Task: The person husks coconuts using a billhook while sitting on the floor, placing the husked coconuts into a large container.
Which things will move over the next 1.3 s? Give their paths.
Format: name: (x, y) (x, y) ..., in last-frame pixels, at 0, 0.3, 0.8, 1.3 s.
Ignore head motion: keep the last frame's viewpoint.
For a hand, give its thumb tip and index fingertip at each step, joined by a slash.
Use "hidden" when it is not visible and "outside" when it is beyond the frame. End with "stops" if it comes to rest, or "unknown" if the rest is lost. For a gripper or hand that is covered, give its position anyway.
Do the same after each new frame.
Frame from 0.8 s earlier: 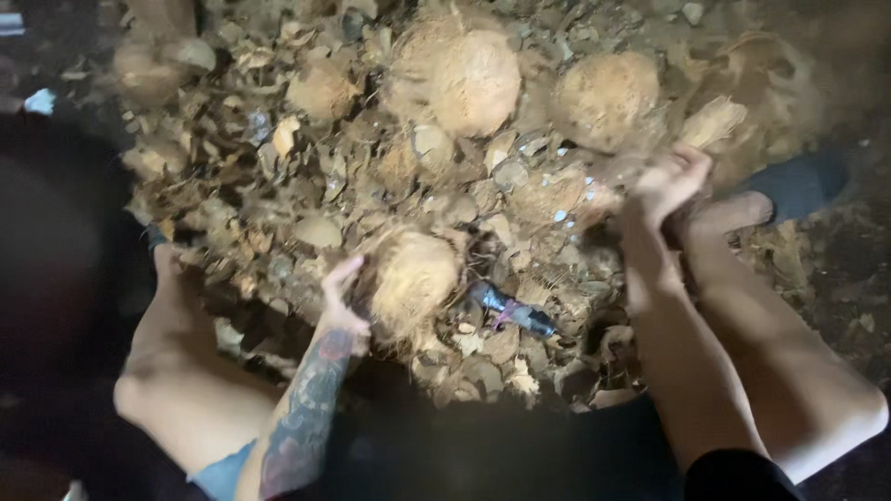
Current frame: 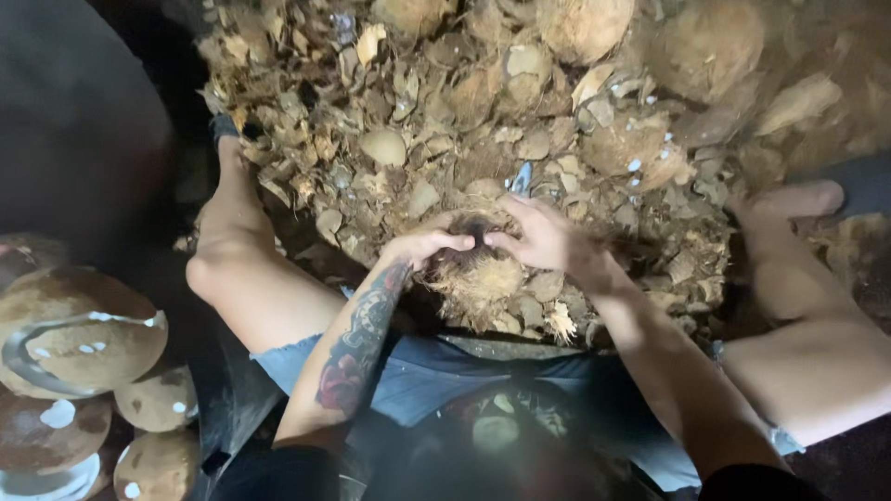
fibrous brown coconut: (476, 260) (492, 264) (507, 244) (511, 240)
left hand: (482, 240)/(487, 211) (505, 256)/(513, 218) (521, 238)/(515, 204) (483, 234)/(499, 204)
right hand: (491, 240)/(507, 219) (496, 203)/(510, 218) (530, 174)/(529, 181) (637, 94)/(618, 115)

